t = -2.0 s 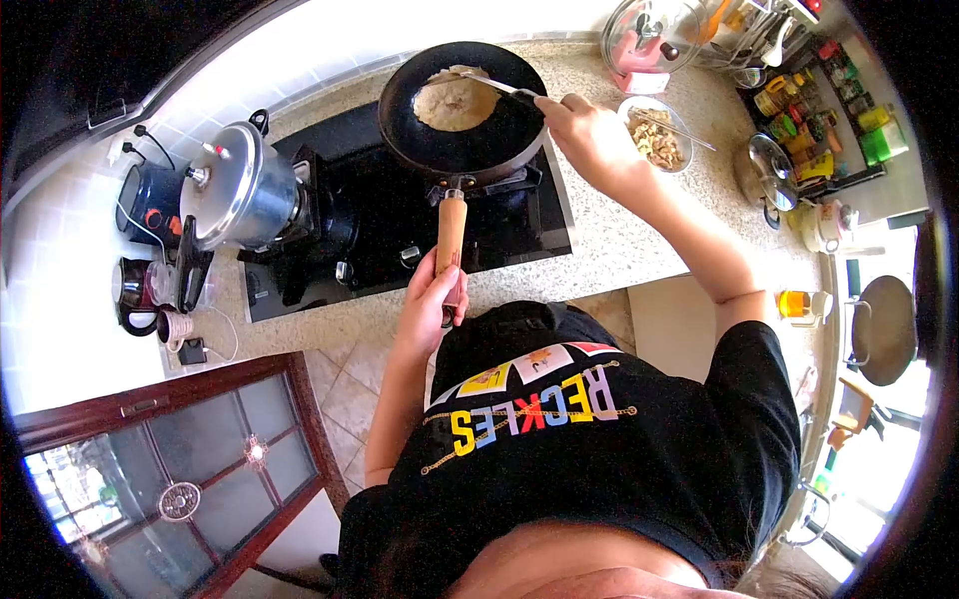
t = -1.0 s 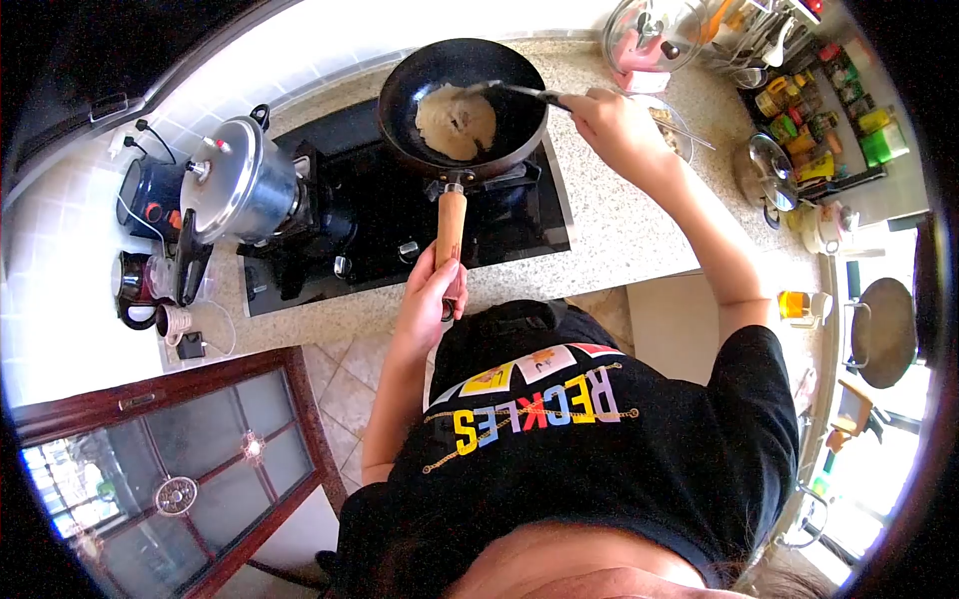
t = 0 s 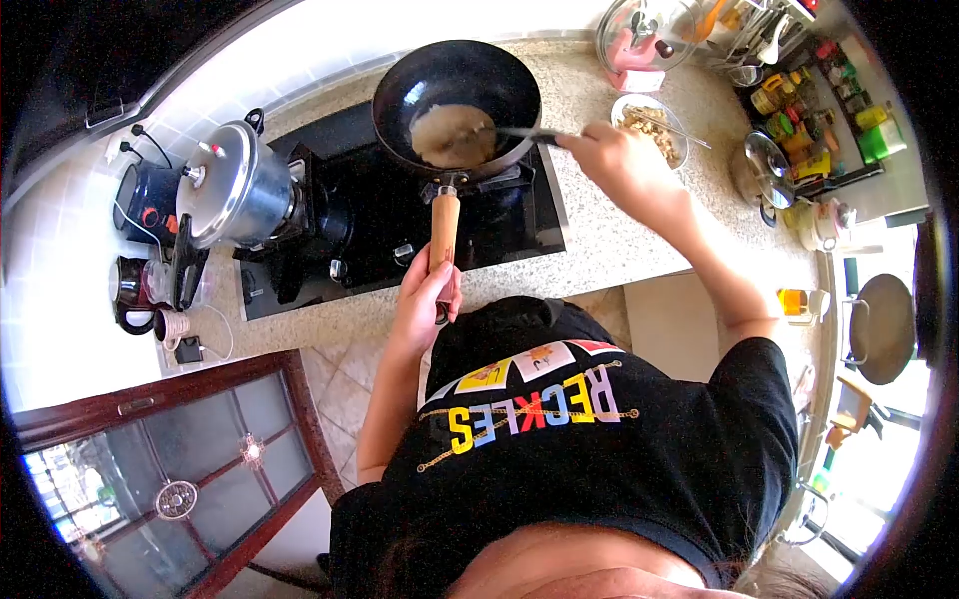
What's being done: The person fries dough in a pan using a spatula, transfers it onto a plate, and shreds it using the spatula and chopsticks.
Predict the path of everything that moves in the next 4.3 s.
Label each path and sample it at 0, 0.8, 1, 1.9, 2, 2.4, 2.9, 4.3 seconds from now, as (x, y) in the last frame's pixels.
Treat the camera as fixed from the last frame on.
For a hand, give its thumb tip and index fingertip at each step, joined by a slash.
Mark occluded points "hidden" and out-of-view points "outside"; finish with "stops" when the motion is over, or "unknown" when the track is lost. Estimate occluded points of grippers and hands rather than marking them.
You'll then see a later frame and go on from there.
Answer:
metal spatula with black handle: (530, 133) (544, 130) (540, 147) (547, 138) (540, 149) (496, 103) (542, 138) (536, 112)
right hand: (587, 156)/(569, 141) (620, 165)/(595, 145) (612, 183)/(589, 161) (626, 174)/(606, 157) (615, 183)/(597, 166) (545, 128)/(535, 111) (618, 168)/(600, 153) (619, 153)/(600, 132)

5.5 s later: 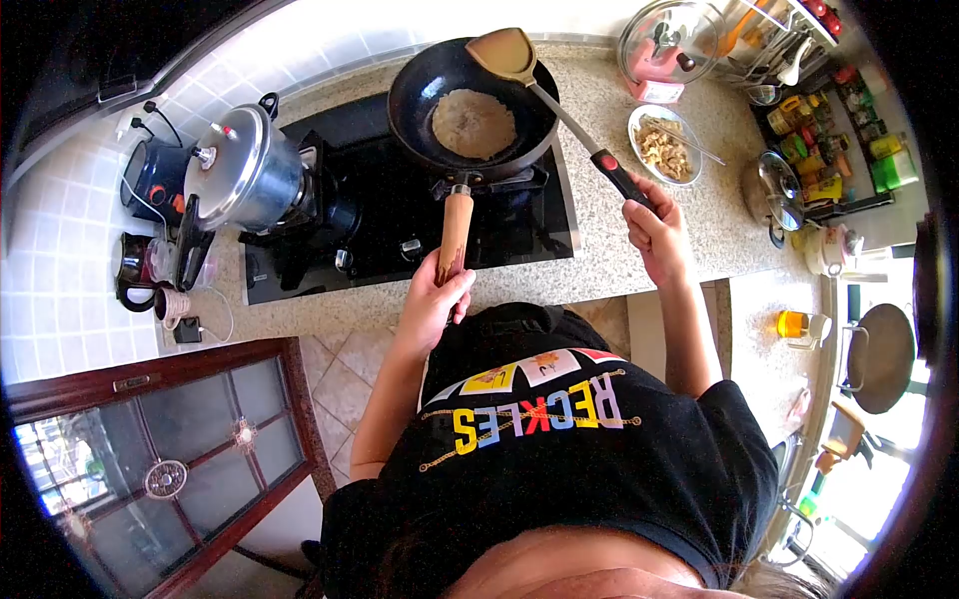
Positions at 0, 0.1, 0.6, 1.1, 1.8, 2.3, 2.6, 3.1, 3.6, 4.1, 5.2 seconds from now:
black wok with wooden handle: (472, 112) (473, 112) (474, 114) (473, 116) (459, 116) (440, 114) (437, 113) (433, 113) (442, 110) (455, 106) (463, 109)
metal spatula with black handle: (569, 123) (572, 109) (586, 113) (592, 110) (552, 123) (517, 122) (491, 140) (509, 144) (501, 130) (499, 121) (572, 122)
flat round dough pancake: (474, 124) (474, 124) (476, 124) (476, 123) (470, 123) (470, 123) (470, 123) (468, 121) (462, 104) (453, 97) (515, 77)
left hand: (471, 274)/(467, 252) (469, 275)/(468, 251) (453, 288)/(454, 254) (452, 294)/(455, 260) (458, 284)/(460, 252) (465, 279)/(463, 256) (465, 281)/(462, 254) (463, 284)/(459, 263) stops
right hand: (629, 204)/(625, 179) (631, 205)/(627, 179) (619, 212)/(613, 205) (617, 219)/(608, 209) (631, 147)/(631, 147) (574, 79)/(590, 74) (548, 113)/(572, 107) (573, 156)/(591, 153) (563, 158)/(571, 152) (548, 155)/(554, 141) (634, 186)/(637, 170)

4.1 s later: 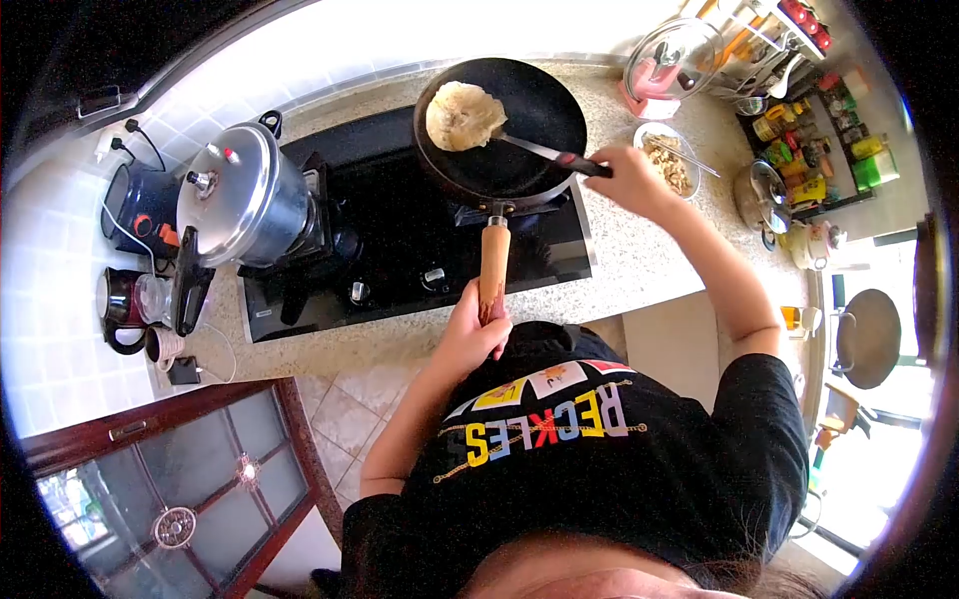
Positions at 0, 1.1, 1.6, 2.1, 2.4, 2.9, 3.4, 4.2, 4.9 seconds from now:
black wok with wooden handle: (499, 135) (509, 138) (501, 142) (505, 139) (506, 139) (510, 138) (514, 140) stops
metal spatula with black handle: (536, 150) (613, 154) (576, 169) (560, 169) (556, 152) (575, 165) (566, 164) (569, 153) (560, 159)
flat round dough pancake: (465, 117) (533, 98) (481, 147) (476, 142) (478, 143) (492, 150) (485, 144) (480, 141) (476, 139)
left hand: (507, 323)/(505, 286) (510, 320)/(505, 280) (510, 321)/(506, 283) (508, 321)/(504, 281) (509, 319)/(504, 280) (509, 318)/(503, 282) (510, 317)/(503, 286) (509, 318)/(502, 283) (474, 320)/(477, 277)
right hand: (588, 186)/(590, 171) (671, 218)/(670, 201) (663, 214)/(643, 188) (622, 186)/(618, 168) (621, 177)/(604, 162) (637, 183)/(615, 169) (620, 184)/(601, 170) (622, 175)/(610, 166) (623, 168)/(610, 158)

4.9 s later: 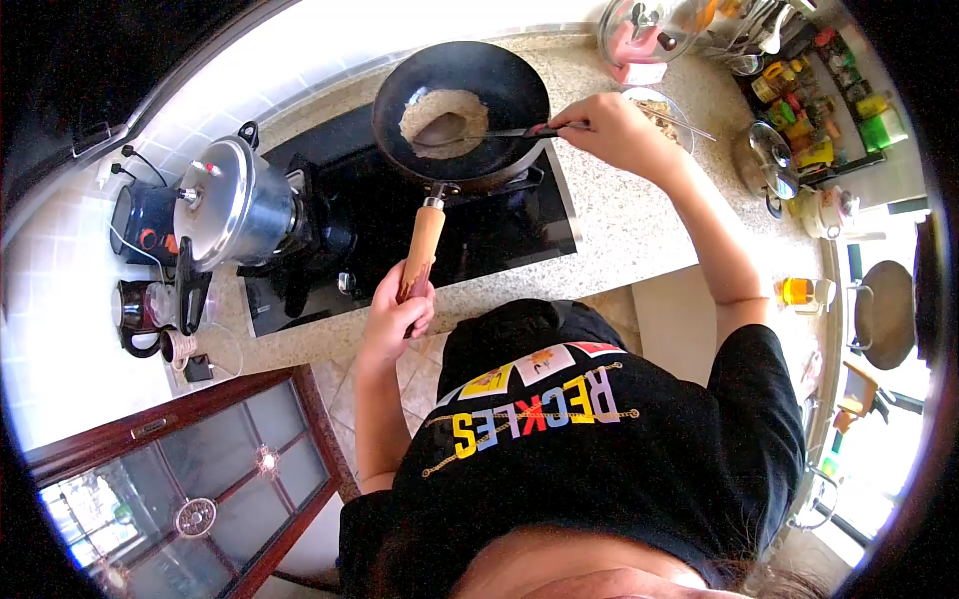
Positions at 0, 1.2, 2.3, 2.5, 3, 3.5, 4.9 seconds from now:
metal spatula with black handle: (501, 133) (514, 118) (528, 125) (547, 142) (499, 112) (550, 120) (524, 120)
flat round dough pancake: (444, 123) (447, 120) (463, 122) (485, 143) (434, 128) (469, 138) (448, 132)
left hand: (429, 302)/(433, 260) (429, 301)/(433, 261) (430, 300)/(433, 261) (430, 301)/(433, 262) (430, 296)/(431, 268) (420, 289)/(412, 283) (364, 273)/(350, 275)
right hand: (569, 134)/(556, 125) (568, 125)/(556, 118) (577, 132)/(565, 128) (607, 129)/(597, 121) (558, 109)/(548, 103) (608, 110)/(599, 100) (580, 120)/(573, 111)

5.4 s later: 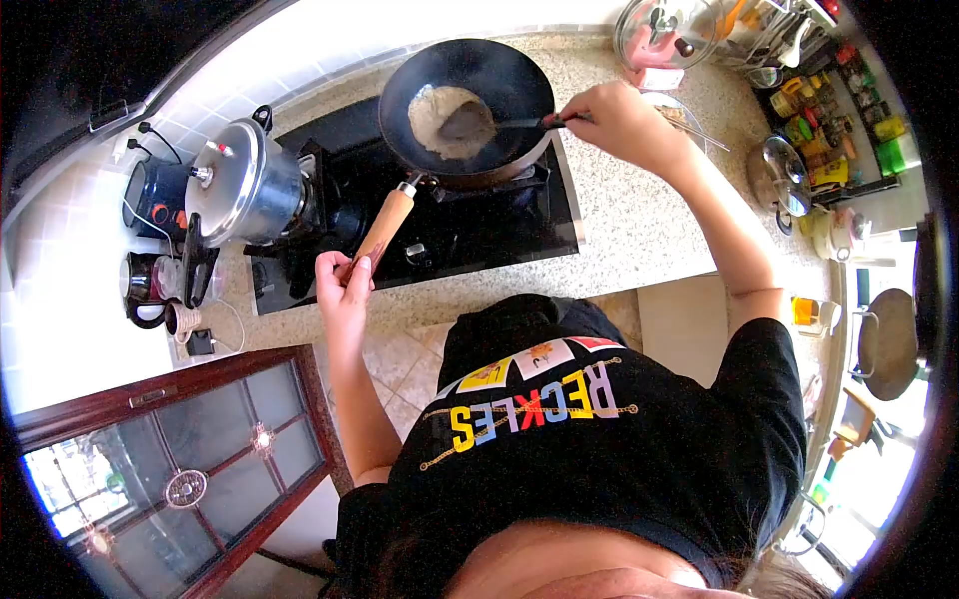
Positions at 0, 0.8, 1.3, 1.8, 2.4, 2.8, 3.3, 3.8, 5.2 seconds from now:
metal spatula with black handle: (518, 123) (519, 134) (537, 138) (502, 114) (545, 128) (499, 104) (517, 101) (542, 121) (500, 104)
flat round dough pancake: (450, 121) (457, 127) (490, 125) (428, 120) (474, 148) (443, 150) (449, 97) (477, 142) (426, 117)
right hand: (576, 121)/(567, 112) (574, 133)/(570, 124) (595, 110)/(595, 107) (559, 97)/(560, 93) (588, 97)/(593, 90) (567, 67)/(565, 70) (572, 113)/(562, 108) (598, 102)/(583, 101) (566, 102)/(552, 97)

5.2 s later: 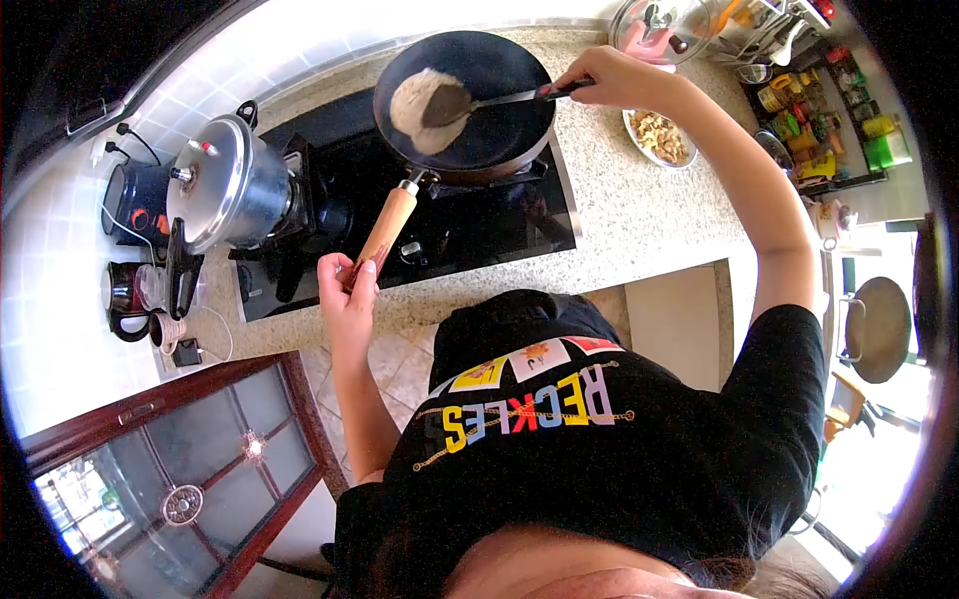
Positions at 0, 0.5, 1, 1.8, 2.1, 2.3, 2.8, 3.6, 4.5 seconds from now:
metal spatula with black handle: (506, 99) (521, 105) (511, 96) (514, 109) (523, 116) (541, 104) (540, 130) (492, 126) (485, 125)
flat round dough pancake: (429, 111) (457, 147) (442, 97) (447, 113) (447, 112) (440, 108) (435, 108) (418, 105) (423, 83)
left hand: (366, 262)/(355, 262) (366, 264)/(356, 264) (368, 264)/(356, 263) (367, 264)/(356, 263) (368, 263)/(356, 262) (369, 263)/(356, 264) (387, 270)/(374, 244) (389, 273)/(375, 242) (394, 273)/(381, 244)
right hand: (575, 98)/(559, 93) (600, 84)/(590, 85) (571, 106)/(549, 99) (588, 103)/(576, 93) (594, 108)/(583, 97) (606, 93)/(600, 88) (607, 138)/(594, 132) (565, 156)/(543, 135) (538, 167)/(519, 144)

